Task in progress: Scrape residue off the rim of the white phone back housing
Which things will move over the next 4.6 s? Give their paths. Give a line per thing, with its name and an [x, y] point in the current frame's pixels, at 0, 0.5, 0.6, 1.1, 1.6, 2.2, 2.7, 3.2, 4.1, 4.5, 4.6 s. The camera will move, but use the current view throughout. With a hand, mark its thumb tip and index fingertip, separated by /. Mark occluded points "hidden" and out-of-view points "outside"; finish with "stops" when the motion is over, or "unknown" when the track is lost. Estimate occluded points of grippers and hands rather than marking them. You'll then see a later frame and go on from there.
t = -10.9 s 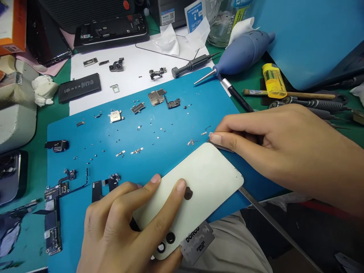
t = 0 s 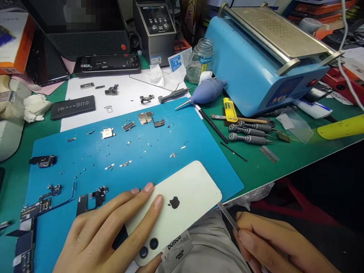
white phone back housing: hidden hidden hidden [173, 206] [176, 213] [187, 227] [187, 220] [185, 213] [176, 208] [173, 209] [172, 208]
Dorco double-edge razor blade: hidden hidden hidden [177, 249] [174, 256] [179, 260] [183, 265] [186, 260] [172, 252] [167, 251] [168, 247]
long metal pry tool: hidden [237, 235] [236, 234] [233, 230] [244, 225] hidden hidden [353, 150] [251, 149] stops

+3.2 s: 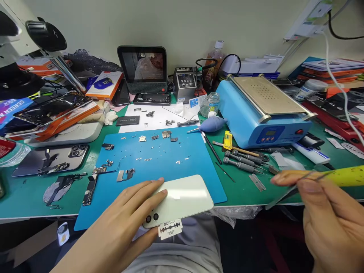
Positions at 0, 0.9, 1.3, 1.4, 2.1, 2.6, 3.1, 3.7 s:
white phone back housing: [177, 200] [171, 192] [169, 192] [169, 191] [168, 192] [172, 193] stops
Dorco double-edge razor blade: [170, 228] [163, 217] [160, 217] [161, 217] [160, 219] [157, 219] [156, 219] [186, 230]
long metal pry tool: [304, 184] [239, 173] stops
left hand: [154, 218]/[166, 191] [153, 212]/[159, 181] [145, 211]/[158, 187] [146, 212]/[158, 186] [156, 218]/[164, 184] [142, 210]/[158, 187] [144, 209]/[159, 186] [145, 212]/[158, 185]
right hand: [289, 176]/[274, 179] [178, 223]/[171, 215] [172, 223]/[163, 216] [171, 220]/[162, 218] [171, 219]/[160, 216] [169, 225]/[160, 215] [165, 229]/[159, 216] [197, 224]/[186, 225]

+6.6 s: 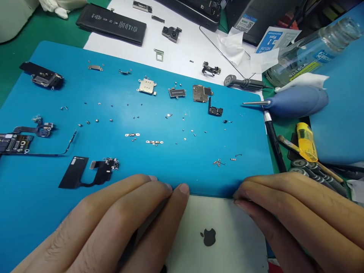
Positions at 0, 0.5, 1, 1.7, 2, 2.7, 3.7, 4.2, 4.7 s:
white phone back housing: hidden hidden hidden [210, 250] [209, 248] [204, 241] [212, 253] [221, 253] [215, 248]
Dorco double-edge razor blade: hidden [229, 200] [234, 203] [234, 202] [245, 214] [255, 214] [238, 201] [252, 203] [248, 199]
yellow squeeze bottle: hidden hidden hidden hidden outside outside outside [318, 220] [252, 224]

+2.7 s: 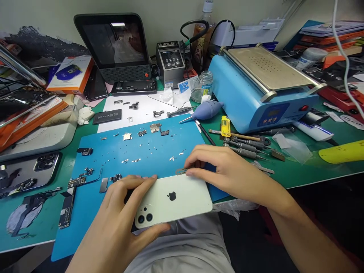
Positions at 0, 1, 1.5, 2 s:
yellow squeeze bottle: [343, 153] [343, 153] [293, 174] [238, 197]
left hand: [161, 216]/[153, 177] [179, 178]/[174, 175] [176, 169]/[176, 176] [174, 169]/[175, 175]
right hand: [185, 169]/[185, 172] outside unknown

